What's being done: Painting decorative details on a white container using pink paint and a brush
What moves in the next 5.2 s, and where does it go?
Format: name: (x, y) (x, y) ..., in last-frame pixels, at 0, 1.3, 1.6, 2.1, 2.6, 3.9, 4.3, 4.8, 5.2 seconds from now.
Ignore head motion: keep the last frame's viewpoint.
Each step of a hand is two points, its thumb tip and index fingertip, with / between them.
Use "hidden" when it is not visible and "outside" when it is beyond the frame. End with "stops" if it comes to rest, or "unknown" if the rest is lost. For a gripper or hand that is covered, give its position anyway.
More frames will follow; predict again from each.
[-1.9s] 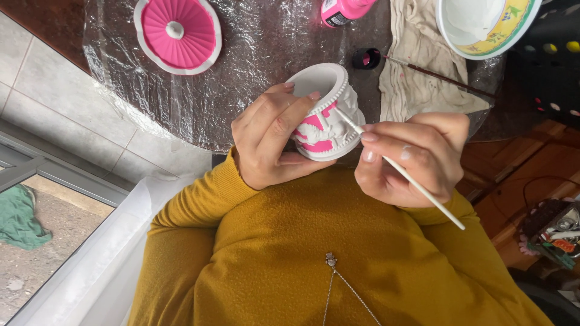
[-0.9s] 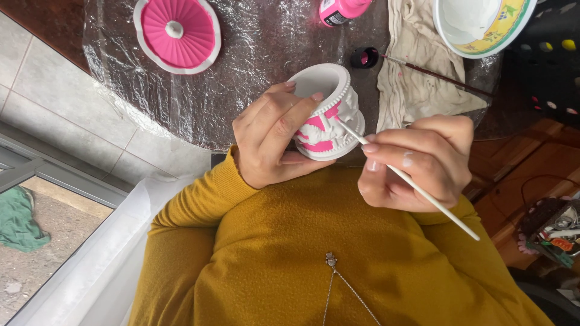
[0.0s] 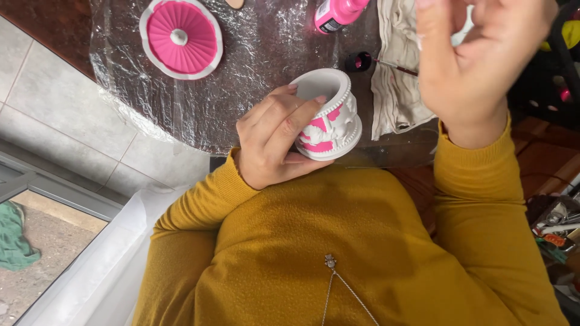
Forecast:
right hand: outside/(456, 2) (379, 125)/(395, 122) (377, 124)/(395, 122) (380, 125)/(400, 122) (381, 129)/(401, 124) (391, 118)/(412, 115) (386, 121)/(404, 118) (383, 127)/(400, 123) (386, 128)/(404, 123)

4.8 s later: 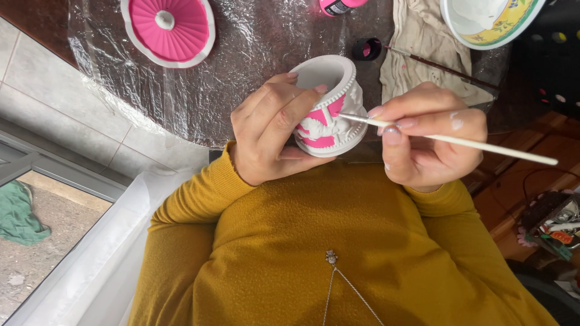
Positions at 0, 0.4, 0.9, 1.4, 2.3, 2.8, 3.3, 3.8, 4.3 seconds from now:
white-handled paintbrush: (446, 138) (459, 137) (446, 135) (447, 129) (449, 133) (462, 114) (455, 109) (454, 114) (454, 118)
right hand: (395, 126)/(414, 120) (399, 127)/(419, 122) (391, 124)/(405, 123) (390, 121)/(406, 118) (391, 124)/(404, 121) (419, 114)/(417, 107) (401, 113)/(396, 109) stops

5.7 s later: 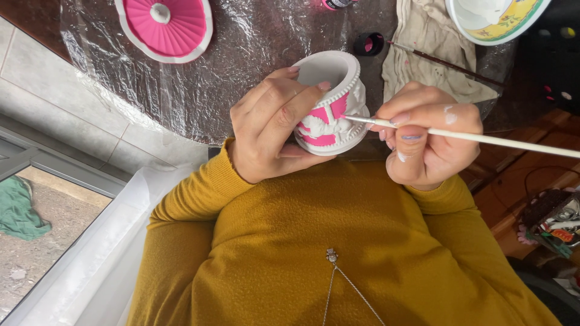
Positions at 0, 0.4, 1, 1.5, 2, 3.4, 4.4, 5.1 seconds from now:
white-handled paintbrush: (464, 136) (465, 134) (466, 123) (465, 126) (465, 130) (465, 147) (455, 146) (460, 136)
right hand: (409, 128)/(398, 121) (407, 127)/(400, 120) (414, 121)/(414, 116) (411, 125)/(409, 118) (410, 126)/(404, 121) (411, 135)/(410, 126) (407, 133)/(404, 122) (409, 123)/(411, 115)

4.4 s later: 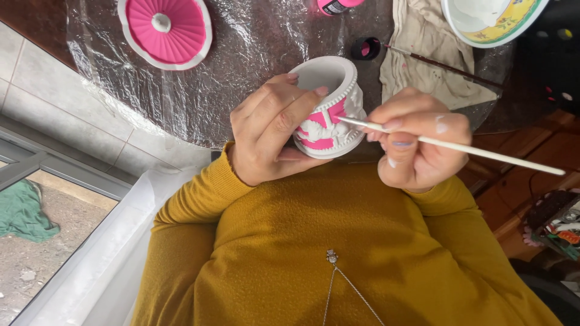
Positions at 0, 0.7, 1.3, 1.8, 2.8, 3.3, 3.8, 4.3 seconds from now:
white embossed container with pink patches: (330, 107) (330, 108) (329, 107) (331, 131) (331, 114) (329, 112) (326, 109) (319, 106)
white-handled paintbrush: (449, 145) (454, 136) (450, 134) (451, 104) outside (465, 57) (436, 126) (413, 182)
left hand: (340, 148)/(320, 93) (339, 149)/(320, 95) (338, 149)/(321, 94) (335, 178)/(307, 115) (336, 161)/(326, 105) (337, 157)/(330, 102) (339, 155)/(323, 96) (337, 150)/(309, 88)
right hand: (402, 133)/(400, 122) (404, 123)/(407, 115) (405, 122)/(409, 114) (396, 169)/(435, 99) outside unknown

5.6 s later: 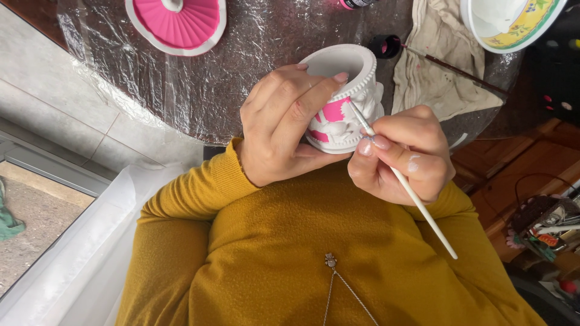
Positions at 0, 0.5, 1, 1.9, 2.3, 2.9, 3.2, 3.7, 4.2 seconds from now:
white-handled paintbrush: (401, 178) (402, 180) (400, 180) (413, 187) (406, 187) (399, 189) (405, 196) (415, 199) (413, 199)
right hand: (367, 144)/(384, 143) (365, 146)/(383, 145) (363, 148)/(383, 148) (373, 149)/(393, 151) (367, 150)/(386, 151) (362, 154)/(378, 156) (362, 157)/(380, 157) (371, 155)/(390, 159) (369, 156)/(386, 157)

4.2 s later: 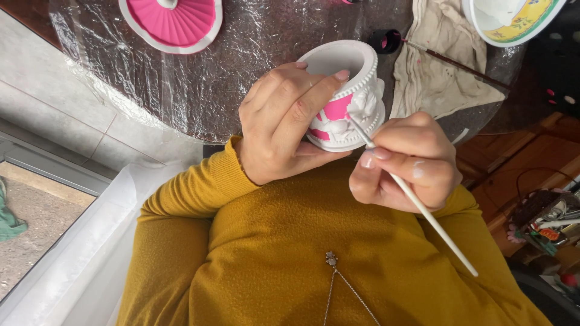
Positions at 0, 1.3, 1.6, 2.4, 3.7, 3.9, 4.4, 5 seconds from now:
white-handled paintbrush: (411, 196) (395, 184) (409, 179) (415, 176) (407, 186) (445, 180) (459, 162) (445, 171)
right hand: (366, 152)/(384, 154) (360, 151)/(381, 151) (373, 142)/(384, 137) (377, 137)/(399, 137) (365, 147)/(384, 148) (383, 145)/(404, 146) (393, 122)/(436, 131) (388, 132)/(430, 142)

